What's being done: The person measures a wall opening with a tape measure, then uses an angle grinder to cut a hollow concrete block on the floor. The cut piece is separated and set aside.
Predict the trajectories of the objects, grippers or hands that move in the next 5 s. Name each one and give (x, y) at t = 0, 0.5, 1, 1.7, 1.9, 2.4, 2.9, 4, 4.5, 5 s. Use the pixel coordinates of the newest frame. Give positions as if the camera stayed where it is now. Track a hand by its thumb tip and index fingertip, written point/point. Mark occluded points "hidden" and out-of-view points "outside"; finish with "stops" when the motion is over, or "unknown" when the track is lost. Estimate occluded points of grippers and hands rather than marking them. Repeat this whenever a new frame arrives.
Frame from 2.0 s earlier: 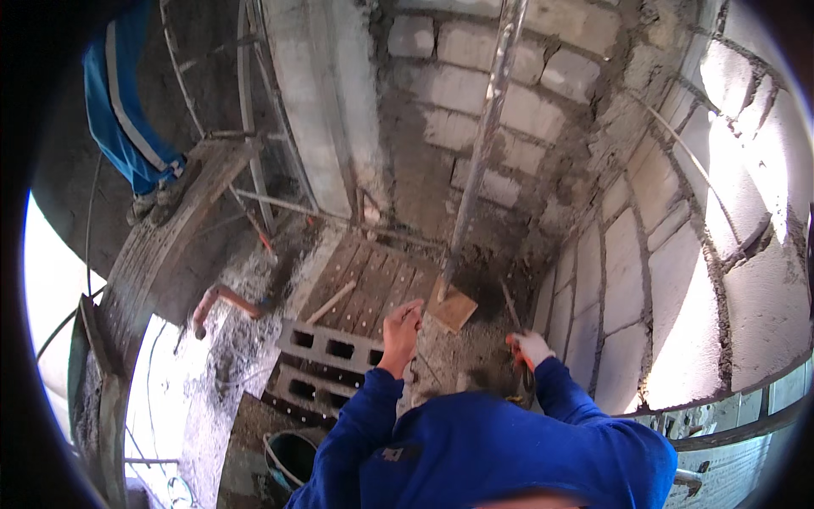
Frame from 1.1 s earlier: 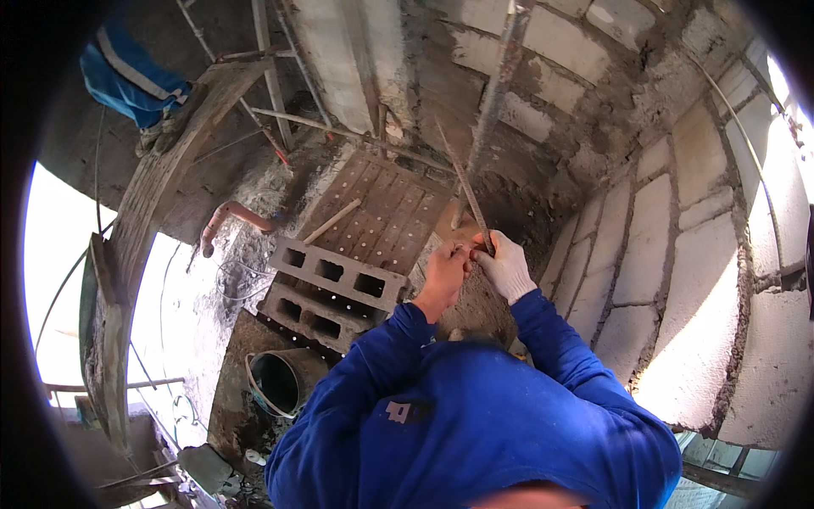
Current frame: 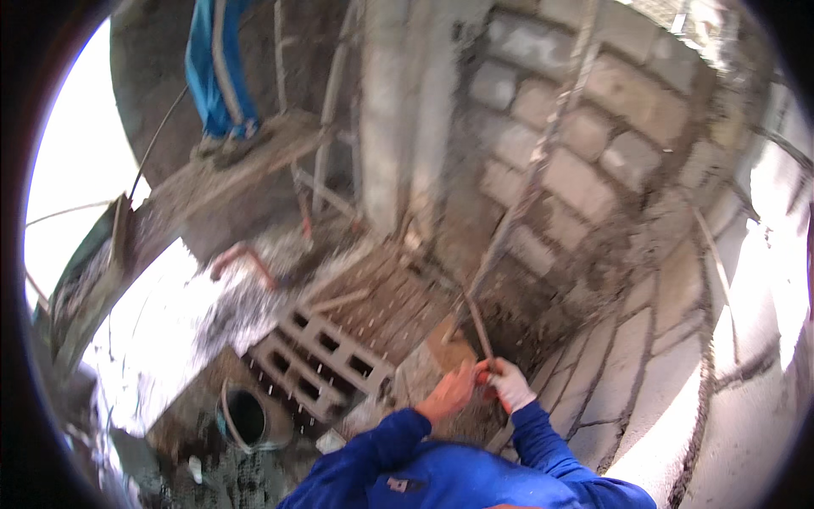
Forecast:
rebar tying hook with loop handle: (487, 349) (503, 343) (562, 323) (634, 224) (641, 157) (586, 60) (586, 87) hidden hidden (559, 140)
thin tie wire strands: (481, 374) (492, 370) (437, 356) hidden hidden hidden (321, 103) (336, 77) hidden hidden
left hand: (470, 375)/(475, 370) (481, 375)/(487, 363) (437, 358)/(442, 340) (407, 286)/(406, 276) (322, 265)/(324, 252) (246, 299)/(245, 280) (316, 119)/(324, 111) (339, 79)/(339, 91) (410, 68)/(413, 77) (407, 115)/(406, 124)
right hand: (482, 373)/(480, 367) (496, 370)/(495, 365) (545, 349)/(546, 340) (607, 255)/(610, 232) (625, 155)/(644, 143) (559, 72)/(569, 69) (570, 74)/(573, 73) (549, 133)/(556, 136) (555, 125)/(554, 130) (546, 149)/(542, 151)

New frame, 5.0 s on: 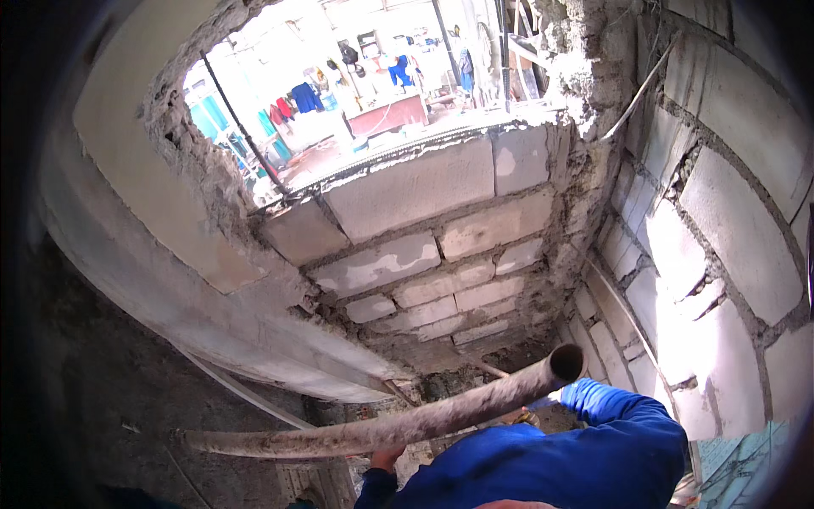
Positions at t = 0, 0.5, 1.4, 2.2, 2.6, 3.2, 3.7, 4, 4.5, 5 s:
rebar tying hook with loop handle: (511, 378) (522, 344) (553, 195) (559, 169) (549, 165) (539, 188) (551, 232) (534, 230) (530, 235) (528, 239)
thin tie wire strands: hidden hidden (454, 237) (514, 263) (495, 252) (403, 99) (423, 100) (422, 111) (425, 107) (443, 113)
left hand: (404, 435)/(402, 431) (346, 485)/(346, 478) (458, 236)/(458, 244) (521, 261)/(530, 271) (508, 255)/(506, 265) (403, 113)/(404, 112) (425, 122)/(419, 122) (420, 121)/(417, 121) (422, 121)/(427, 125) (431, 120)/(443, 124)
right hand: (521, 407)/(518, 406) (524, 404)/(514, 395) (554, 244)/(533, 220) (573, 217)/(540, 223) (518, 225)/(523, 219) (545, 240)/(546, 208) (559, 268)/(555, 247) (546, 266)/(536, 248) (543, 272)/(533, 257) (541, 276)/(529, 266)

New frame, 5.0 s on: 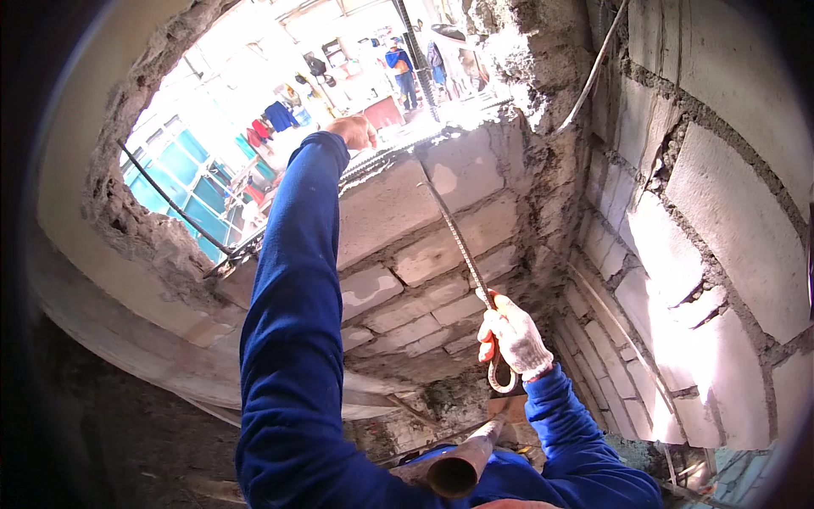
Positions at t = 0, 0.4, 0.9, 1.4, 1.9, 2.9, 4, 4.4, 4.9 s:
rebar tying hook with loop handle: (474, 270) (440, 263) (418, 261) (418, 253) (457, 246) (440, 251) (483, 212) (484, 208) (489, 148)
thin tie wire strands: (371, 134) (367, 128) (364, 137) (382, 168) (395, 169) (396, 171) (405, 162) (405, 162) (336, 215)
left hand: (358, 145)/(375, 145) (350, 147)/(363, 146) (352, 159)/(349, 157) (404, 170)/(394, 183) (410, 174)/(414, 183) (404, 158)/(405, 164) (423, 148)/(409, 167) (425, 149)/(408, 167) (370, 210)/(342, 170)
right hand: (491, 313)/(480, 300) (448, 287)/(436, 273) (424, 279)/(407, 269) (430, 272)/(407, 266) (480, 284)/(478, 272) (450, 281)/(444, 280) (504, 230)/(491, 208) (502, 253)/(495, 200) (520, 145)/(528, 137)

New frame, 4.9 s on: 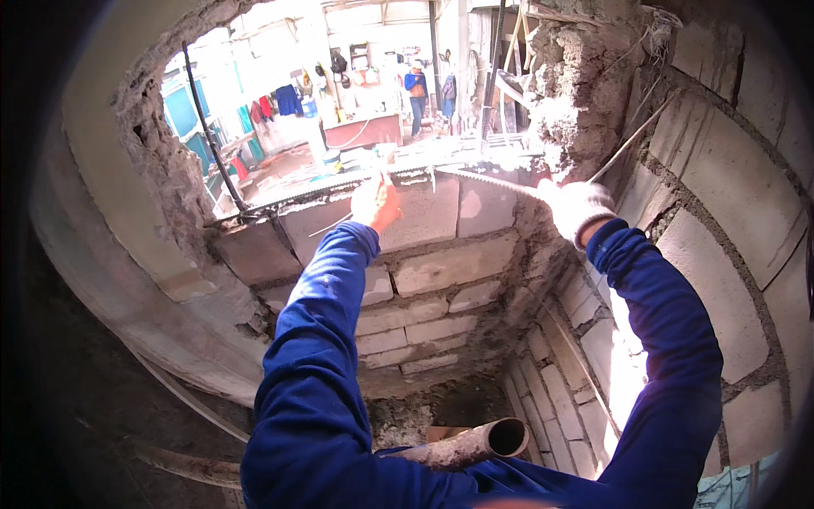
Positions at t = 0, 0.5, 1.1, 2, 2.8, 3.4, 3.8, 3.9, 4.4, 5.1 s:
rebar tying hook with loop handle: (524, 190) (512, 216) (483, 229) (497, 246) (528, 243) (527, 258) (528, 261) (530, 265) (537, 268) (556, 242)
thin tie wire strands: (362, 207) hidden hidden hidden hidden hidden hidden hidden hidden (291, 160)
left hand: (396, 213)/(381, 168) (391, 206)/(379, 174) (389, 208)/(380, 177) (390, 209)/(381, 182) (439, 187)/(427, 173) (446, 175)/(429, 149) (446, 168)/(443, 161) (448, 166)/(444, 161) (449, 164)/(448, 155) (298, 134)/(293, 104)
right hand: (551, 194)/(556, 189) (542, 248)/(546, 232) (484, 250)/(482, 255) (512, 262)/(506, 284) (536, 267)/(523, 282) (536, 287)/(521, 302) (536, 297)/(523, 312) (536, 300)/(524, 313) (542, 314)/(528, 326) (565, 305)/(549, 318)

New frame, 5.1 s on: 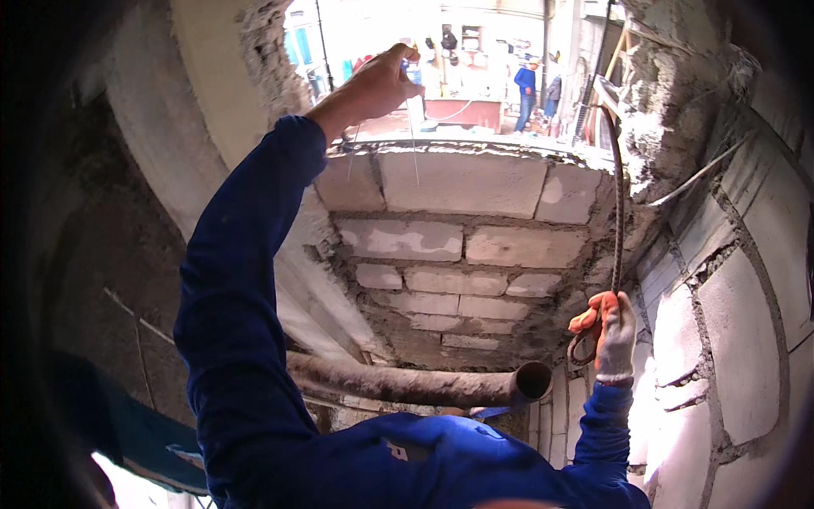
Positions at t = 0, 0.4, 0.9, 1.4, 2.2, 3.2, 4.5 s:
rebar tying hook with loop handle: (619, 235) (610, 184) (612, 131) (434, 119) (439, 111) (382, 103) (491, 181)
thin tie wire strands: (407, 102) (316, 118) (317, 116) (345, 129) (392, 153) (377, 164) hidden
left hand: (418, 81)/(417, 58) (335, 110)/(338, 83) (323, 98)/(339, 85) (363, 103)/(376, 104) (393, 143)/(399, 149) (375, 168)/(379, 182) (395, 121)/(393, 127)
right hand: (614, 295)/(596, 305) (618, 239)/(596, 248) (616, 157)/(593, 166) (418, 127)/(429, 116) (420, 119)/(421, 125) (383, 134)/(386, 138) (485, 187)/(482, 157)

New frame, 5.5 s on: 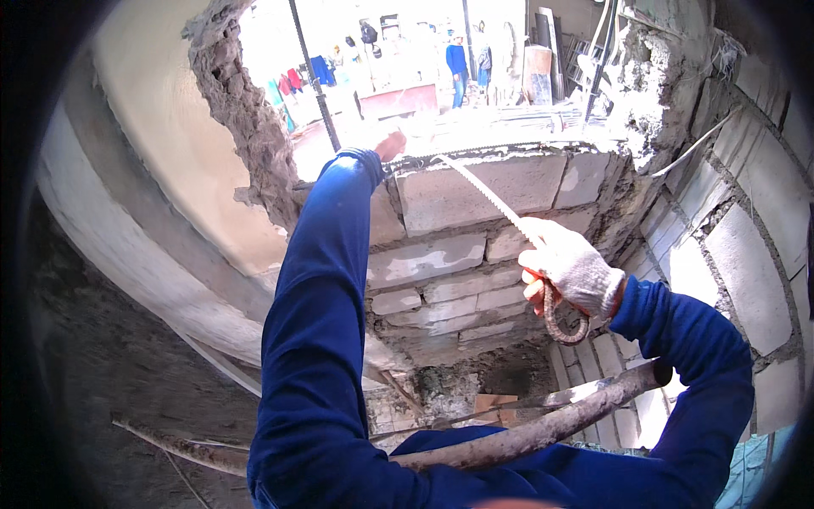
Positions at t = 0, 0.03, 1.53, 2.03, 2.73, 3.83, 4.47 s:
rebar tying hook with loop handle: (521, 225) (520, 226) (514, 233) (494, 243) (507, 236) (506, 211) (521, 188)
thin tie wire strands: (404, 150) (404, 151) (432, 166) stops
left hand: (402, 140)/(390, 152) (401, 140)/(390, 152) (439, 166)/(438, 167) (432, 167)/(433, 169) (433, 169)/(442, 169) (434, 173)/(429, 173) (419, 171)/(427, 173)
right hand: (527, 256)/(519, 233) (525, 256)/(518, 234) (533, 257)/(526, 250) (500, 269)/(513, 260) (515, 256)/(532, 253) (518, 232)/(523, 223) (543, 205)/(535, 192)

